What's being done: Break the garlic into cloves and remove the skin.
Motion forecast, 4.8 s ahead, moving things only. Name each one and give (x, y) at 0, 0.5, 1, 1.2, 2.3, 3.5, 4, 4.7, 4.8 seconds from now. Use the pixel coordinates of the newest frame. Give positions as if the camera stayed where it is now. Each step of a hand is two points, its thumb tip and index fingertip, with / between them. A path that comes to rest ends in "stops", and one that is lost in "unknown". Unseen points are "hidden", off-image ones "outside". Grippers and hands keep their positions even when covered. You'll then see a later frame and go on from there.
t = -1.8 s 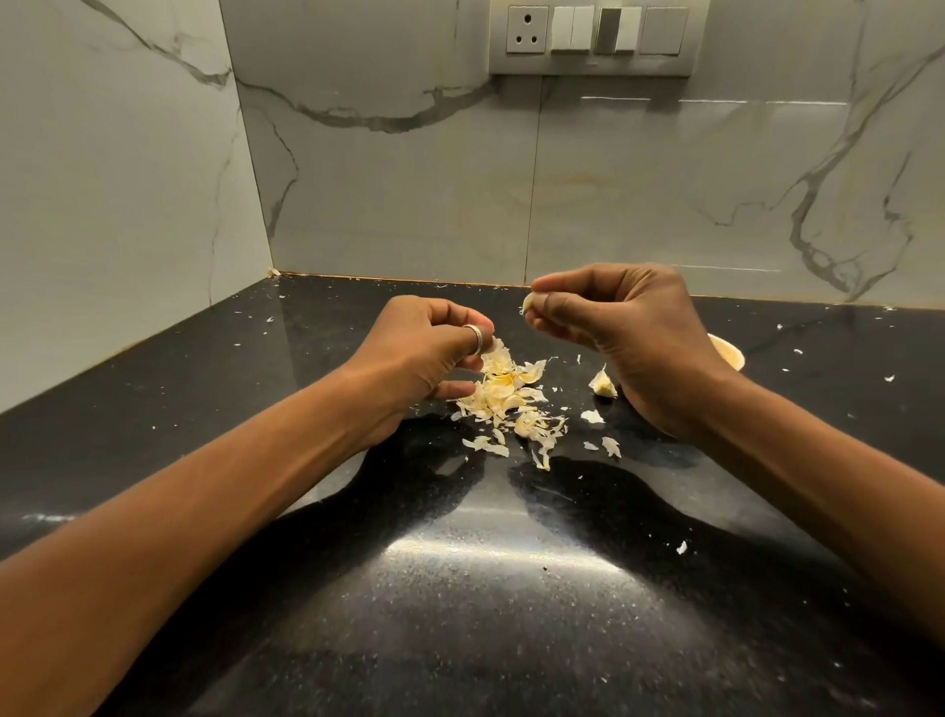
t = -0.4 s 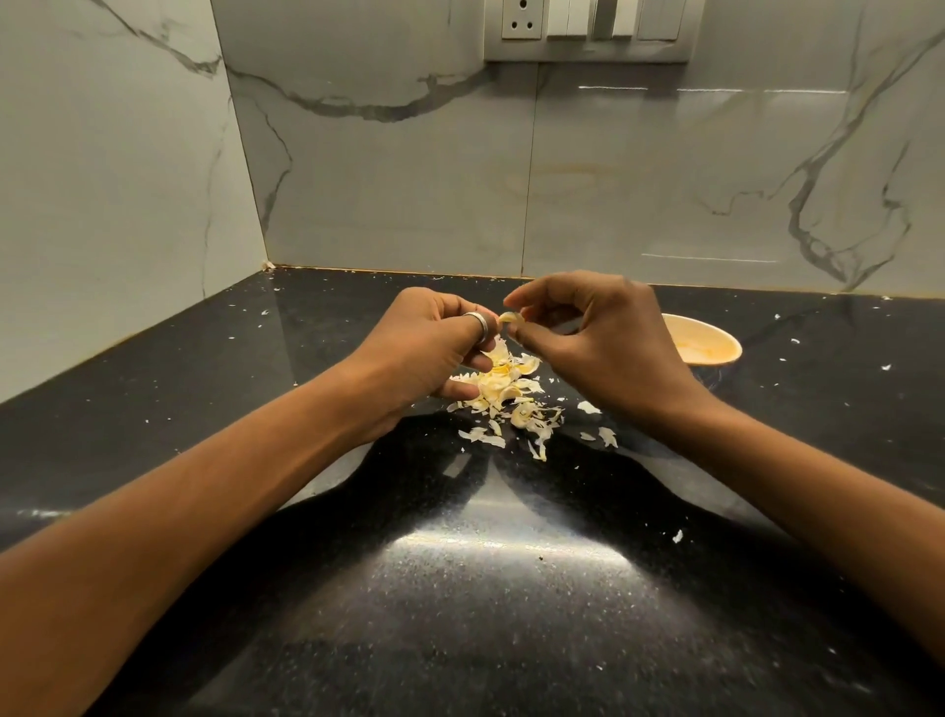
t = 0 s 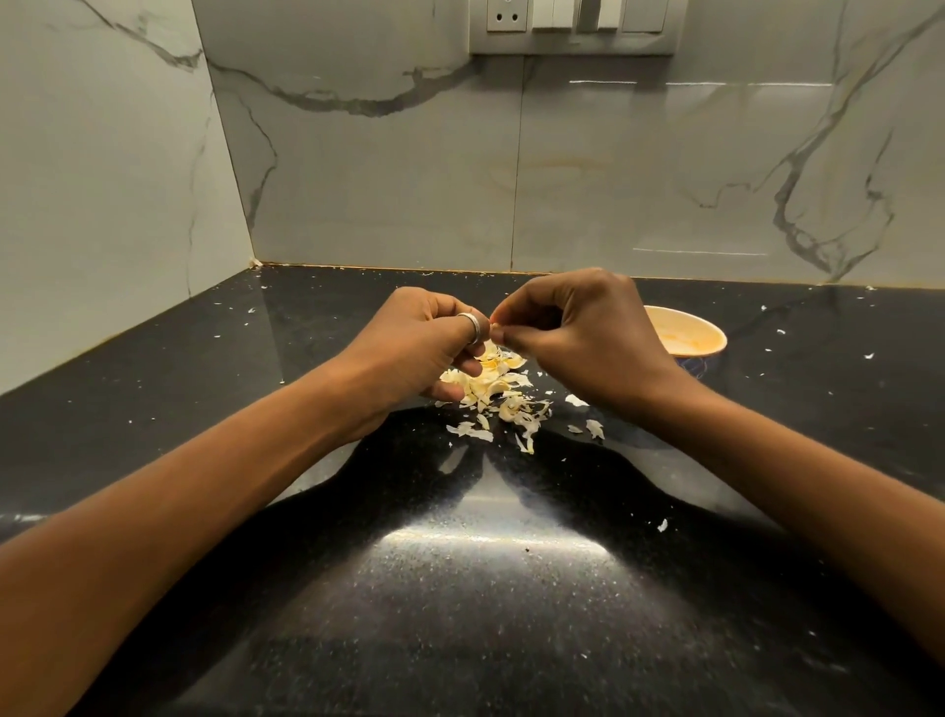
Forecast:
small pale garlic clove: (492, 330) (492, 328) (515, 307) (510, 316) (500, 320) (494, 308) (490, 314) stops
left hand: (479, 325)/(495, 339) (477, 320)/(488, 341) (472, 302)/(463, 341) (499, 319)/(492, 317) (492, 317)/(495, 321) (496, 317)/(499, 318) (494, 314)/(491, 323) stops
right hand: (494, 329)/(493, 322) (505, 331)/(505, 321) (521, 313)/(515, 303) (521, 319)/(515, 304) (518, 324)/(504, 311) (509, 316)/(499, 299) (505, 324)/(493, 306) stops

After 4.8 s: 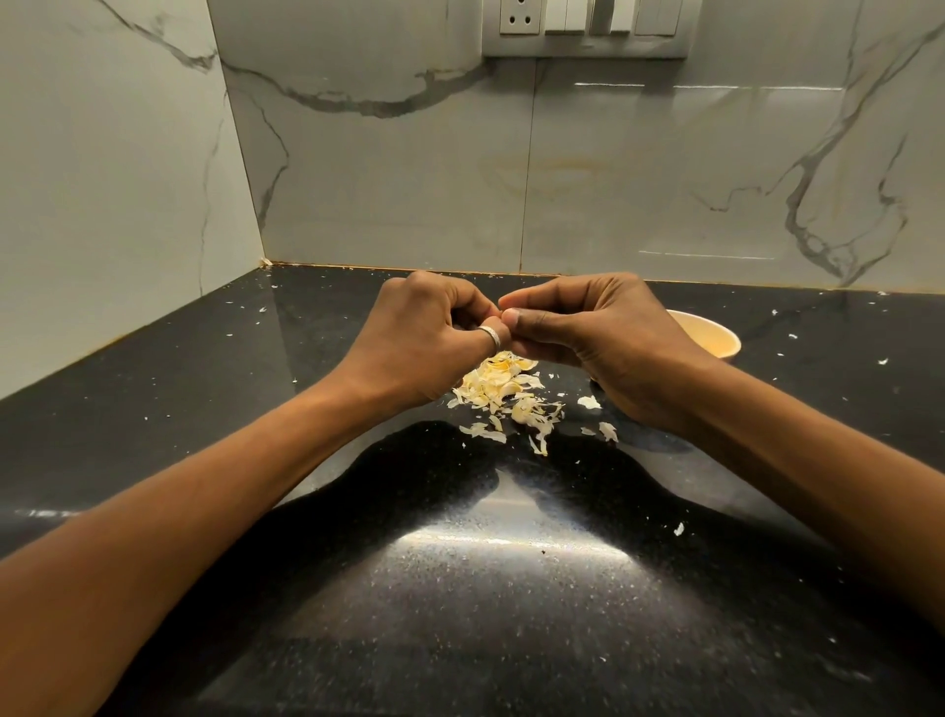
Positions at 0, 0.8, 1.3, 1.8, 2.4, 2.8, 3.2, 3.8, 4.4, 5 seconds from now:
garlic clove with papery skin: (597, 373) (597, 373) (597, 373) (597, 373) (596, 369) (532, 333) (521, 333) (516, 329) (507, 341) (504, 345)
left hand: (511, 315)/(503, 326) (484, 341)/(481, 326) (460, 340)/(453, 348) (442, 328)/(466, 337) (452, 333)/(471, 335) (530, 347)/(521, 330) (517, 338)/(517, 329) (518, 345)/(515, 340) (513, 359)/(505, 357) (514, 364)/(489, 365)
right hand: (517, 325)/(504, 310) (581, 283)/(568, 278) (650, 311)/(640, 311) (592, 345)/(553, 337) (595, 362)/(566, 363) (539, 341)/(516, 291) (522, 342)/(522, 285) (515, 333)/(512, 324) (503, 346)/(507, 337) (504, 355)/(502, 346)

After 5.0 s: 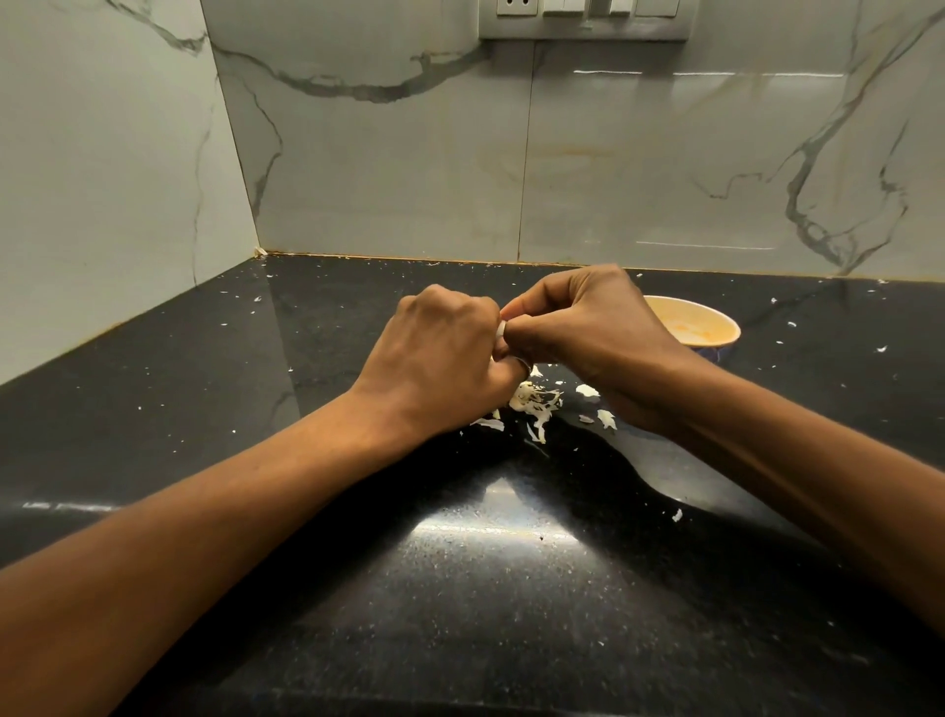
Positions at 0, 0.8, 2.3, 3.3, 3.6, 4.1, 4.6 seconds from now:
garlic clove with papery skin: (502, 331) (500, 329) hidden (508, 323) (505, 323) (501, 309) (501, 306)
left hand: (512, 352)/(487, 353) (499, 333)/(494, 335) (494, 306)/(500, 307) (486, 314)/(502, 331) (489, 318)/(499, 338) (489, 308)/(499, 318) (487, 305)/(498, 317)
right hand: (501, 342)/(500, 334) (507, 337)/(500, 335) (507, 315)/(505, 308) (508, 324)/(503, 319) (505, 329)/(501, 323) (510, 324)/(506, 314) (516, 316)/(507, 306)

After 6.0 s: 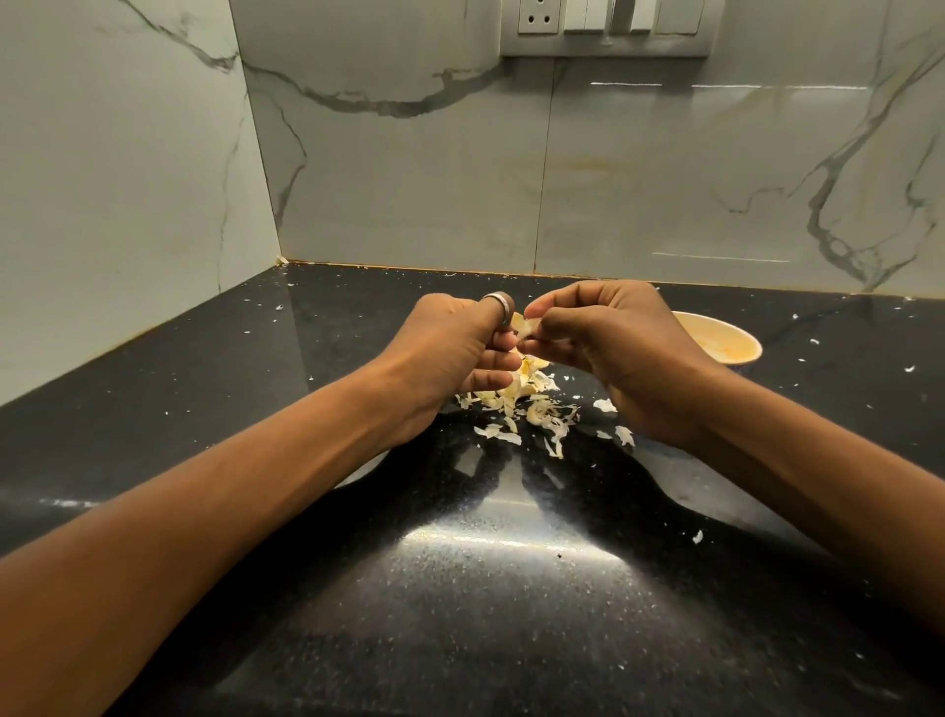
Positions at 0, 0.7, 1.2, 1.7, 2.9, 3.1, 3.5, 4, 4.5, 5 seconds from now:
garlic clove with papery skin: (524, 325) (540, 309) (529, 315) (522, 321) (522, 323) (522, 319) (525, 320) (526, 320) (534, 312) (550, 305)
left hand: (507, 302)/(520, 329) (522, 323)/(530, 322) (510, 312)/(521, 315) (507, 311)/(514, 331) (509, 310)/(517, 334) (508, 311)/(513, 335) (507, 310)/(510, 332) (503, 309)/(509, 330) (499, 308)/(502, 336) (474, 294)/(484, 323)
right hand: (540, 331)/(530, 325) (551, 317)/(545, 301) (533, 321)/(533, 313) (535, 335)/(529, 321) (535, 339)/(521, 325) (536, 331)/(522, 318) (537, 336)/(515, 312) (530, 324)/(524, 325) (539, 300)/(534, 305) (556, 291)/(547, 301)

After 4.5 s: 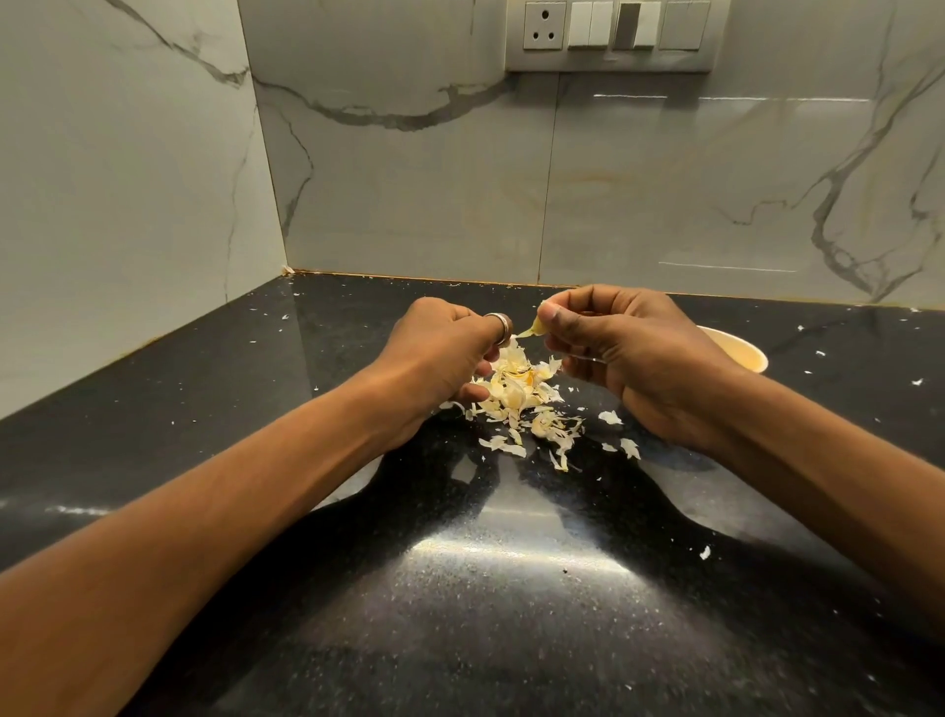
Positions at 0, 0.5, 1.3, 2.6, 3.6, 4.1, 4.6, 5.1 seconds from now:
garlic clove with papery skin: (539, 324) (554, 317) (537, 331) (530, 344) (551, 311) (544, 328) (537, 328) (529, 326)
left hand: (503, 320)/(506, 348) (479, 305)/(488, 335) (528, 330)/(525, 330) (522, 339)/(521, 347) (516, 317)/(501, 348) (550, 339)/(536, 338) (536, 336)/(530, 345) (526, 321)/(519, 337)
right hand: (543, 312)/(538, 317) (560, 303)/(551, 313) (551, 334)/(542, 326) (529, 361)/(523, 339) (544, 320)/(546, 310) (543, 324)/(542, 320) (543, 324)/(534, 318) (537, 330)/(532, 330)

